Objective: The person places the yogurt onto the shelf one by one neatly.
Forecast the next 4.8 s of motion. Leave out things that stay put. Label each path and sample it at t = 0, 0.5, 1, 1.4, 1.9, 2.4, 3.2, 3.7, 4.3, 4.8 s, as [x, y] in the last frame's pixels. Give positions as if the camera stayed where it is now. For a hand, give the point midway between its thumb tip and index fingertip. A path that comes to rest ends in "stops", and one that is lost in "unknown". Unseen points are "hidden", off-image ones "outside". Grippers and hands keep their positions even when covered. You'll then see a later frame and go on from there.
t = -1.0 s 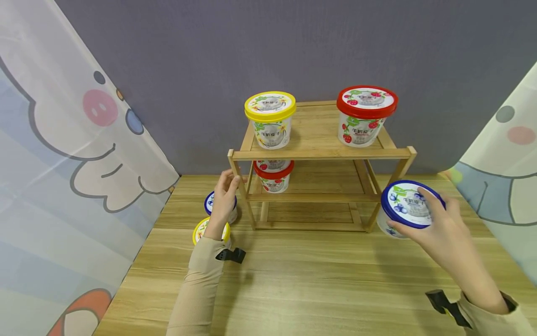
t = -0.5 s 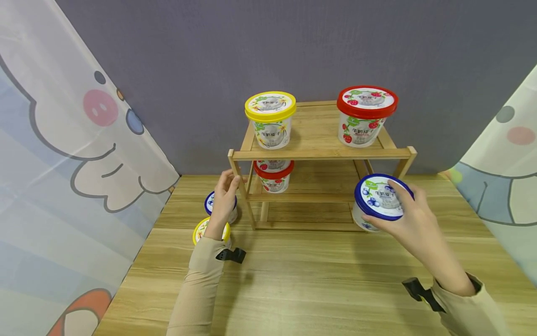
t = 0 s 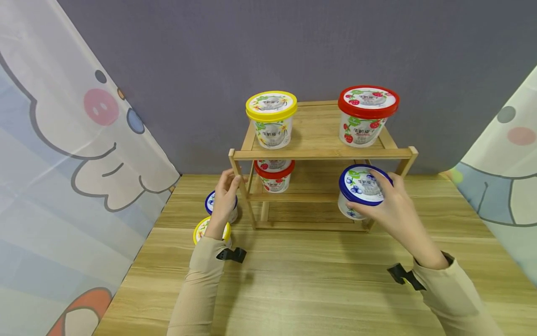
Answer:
blue-lidded yogurt cup: [363, 191] [356, 183] [349, 179] [348, 177] [346, 175] [346, 176] [347, 176] stops
right hand: [365, 188] [358, 176] [351, 163] [349, 158] [349, 154] [348, 156] [349, 157] [359, 159] [372, 176] [392, 182]

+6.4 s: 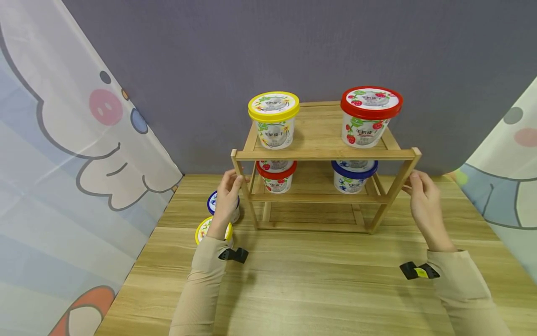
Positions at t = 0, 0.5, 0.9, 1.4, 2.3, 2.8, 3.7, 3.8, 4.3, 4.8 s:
left hand: [240, 173] [239, 173] [239, 173] [239, 173] [218, 191] [214, 211] [214, 238] [214, 240] stops

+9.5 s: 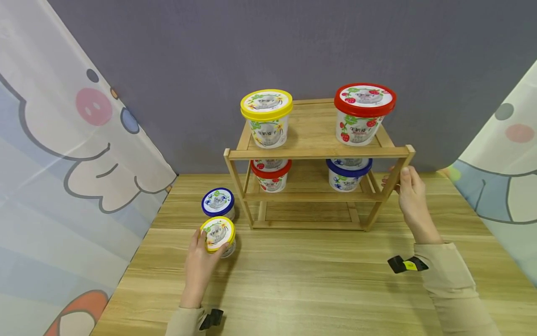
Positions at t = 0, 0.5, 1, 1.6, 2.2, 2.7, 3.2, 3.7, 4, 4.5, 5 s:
yellow-lidded yogurt cup: [219, 237] [219, 237] [218, 237] [217, 237] [220, 236] [233, 233] [258, 231] [281, 231] [293, 230] [310, 227] [322, 223]
left hand: [211, 243] [209, 237] [214, 238] [215, 239] [218, 238] [233, 236] [260, 235] [284, 234] [297, 233] [314, 230] [326, 226]

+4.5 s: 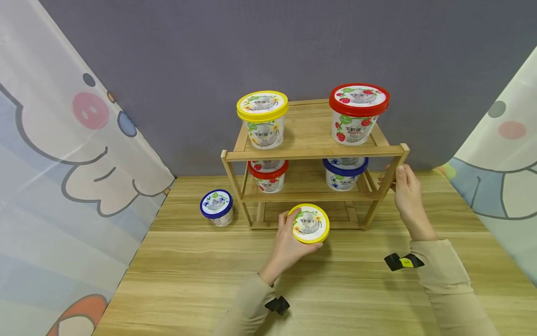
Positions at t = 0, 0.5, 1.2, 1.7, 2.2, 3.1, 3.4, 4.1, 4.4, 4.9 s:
yellow-lidded yogurt cup: [308, 227] [320, 223] [329, 218] [333, 214] [337, 211] stops
left hand: [312, 229] [324, 225] [332, 218] [339, 212] [343, 211] [346, 210] [346, 213] [348, 207] [349, 206] [341, 204]

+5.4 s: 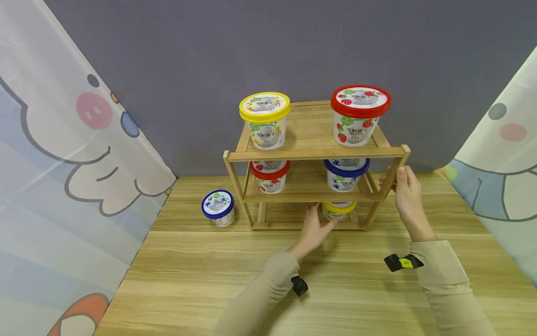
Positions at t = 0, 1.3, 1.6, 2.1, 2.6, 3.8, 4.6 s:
left hand: [330, 212] [288, 224] [274, 225] [249, 229] [226, 224] [215, 216] [218, 214]

